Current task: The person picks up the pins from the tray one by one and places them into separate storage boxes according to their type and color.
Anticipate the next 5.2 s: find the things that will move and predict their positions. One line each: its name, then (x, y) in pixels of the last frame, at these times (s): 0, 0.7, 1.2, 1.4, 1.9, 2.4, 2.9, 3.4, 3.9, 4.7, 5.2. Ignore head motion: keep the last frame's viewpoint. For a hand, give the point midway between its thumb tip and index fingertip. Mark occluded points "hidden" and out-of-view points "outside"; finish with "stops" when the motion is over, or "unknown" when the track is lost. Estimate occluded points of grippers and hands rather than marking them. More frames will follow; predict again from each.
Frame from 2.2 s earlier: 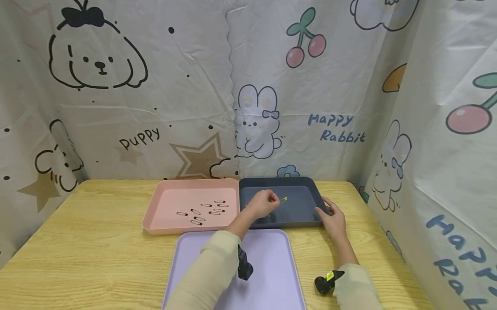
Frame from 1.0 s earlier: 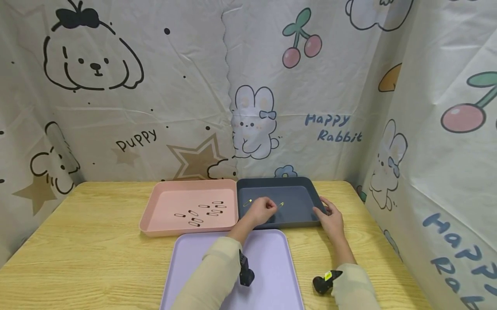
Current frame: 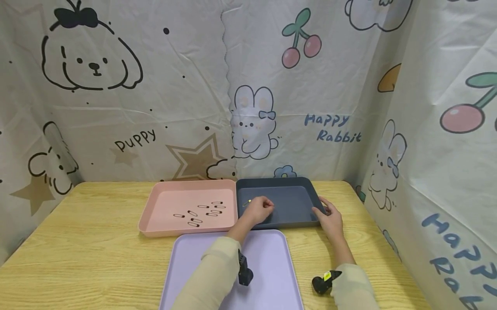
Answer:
gold safety pin: (274, 208) hidden hidden hidden (260, 208) stops
left hand: (272, 206) (268, 202) (262, 203) (259, 205) (253, 211) (247, 217) (239, 225) (230, 231) (219, 244) (203, 270) (200, 275)

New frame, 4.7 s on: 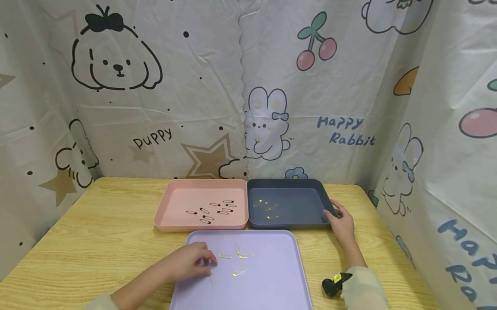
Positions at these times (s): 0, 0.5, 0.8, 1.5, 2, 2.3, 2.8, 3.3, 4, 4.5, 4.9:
gold safety pin: (212, 278) (213, 278) (215, 276) (216, 274) (220, 251) (225, 240) hidden hidden (257, 205) (267, 198) (276, 196)
left hand: (215, 266) (211, 270) (210, 270) (210, 268) (216, 246) (222, 235) (231, 225) (238, 217) (250, 206) (261, 200) (269, 198)

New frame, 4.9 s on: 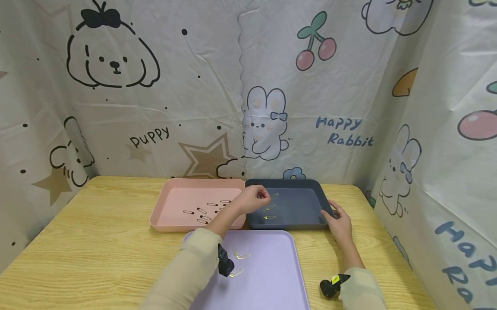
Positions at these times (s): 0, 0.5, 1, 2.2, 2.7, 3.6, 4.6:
gold safety pin: (274, 196) (274, 197) (279, 201) (276, 209) (276, 210) stops
left hand: (267, 199) (269, 201) (273, 205) (269, 211) (271, 208) (261, 203) (240, 215)

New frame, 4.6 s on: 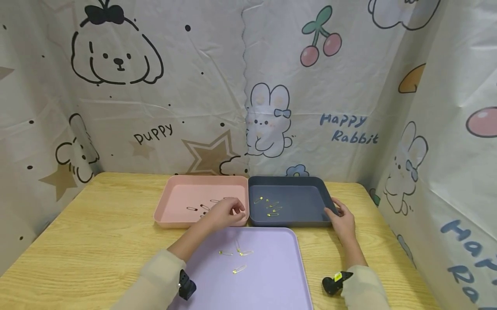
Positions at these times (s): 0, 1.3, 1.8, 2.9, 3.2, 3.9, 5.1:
gold safety pin: (226, 253) (227, 254) (227, 254) (238, 226) (244, 219) (265, 204) (287, 197)
left hand: (243, 212) (220, 249) (220, 249) (230, 226) (237, 217) (257, 204) (279, 200)

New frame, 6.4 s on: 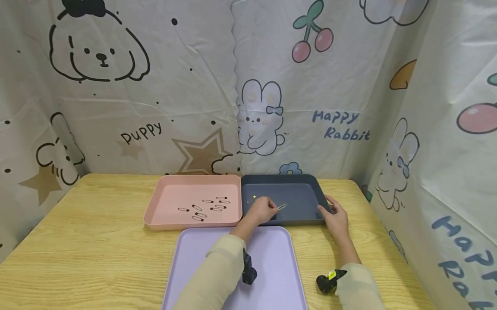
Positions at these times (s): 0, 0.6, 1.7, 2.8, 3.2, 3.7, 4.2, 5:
left hand: (274, 211) (273, 211) (272, 204) (260, 209) (251, 220) (233, 244) (224, 268) (227, 268)

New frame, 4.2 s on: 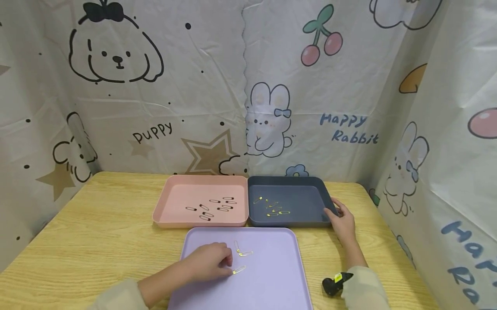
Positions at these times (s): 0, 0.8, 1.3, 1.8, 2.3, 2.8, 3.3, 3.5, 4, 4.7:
gold safety pin: (238, 270) (240, 268) (242, 272) (242, 247) (255, 207) (267, 189) (269, 185) (269, 187) (269, 187) (272, 192)
left hand: (231, 266) (233, 267) (233, 266) (234, 242) (247, 208) (259, 192) (261, 189) (263, 190) (263, 190) (265, 194)

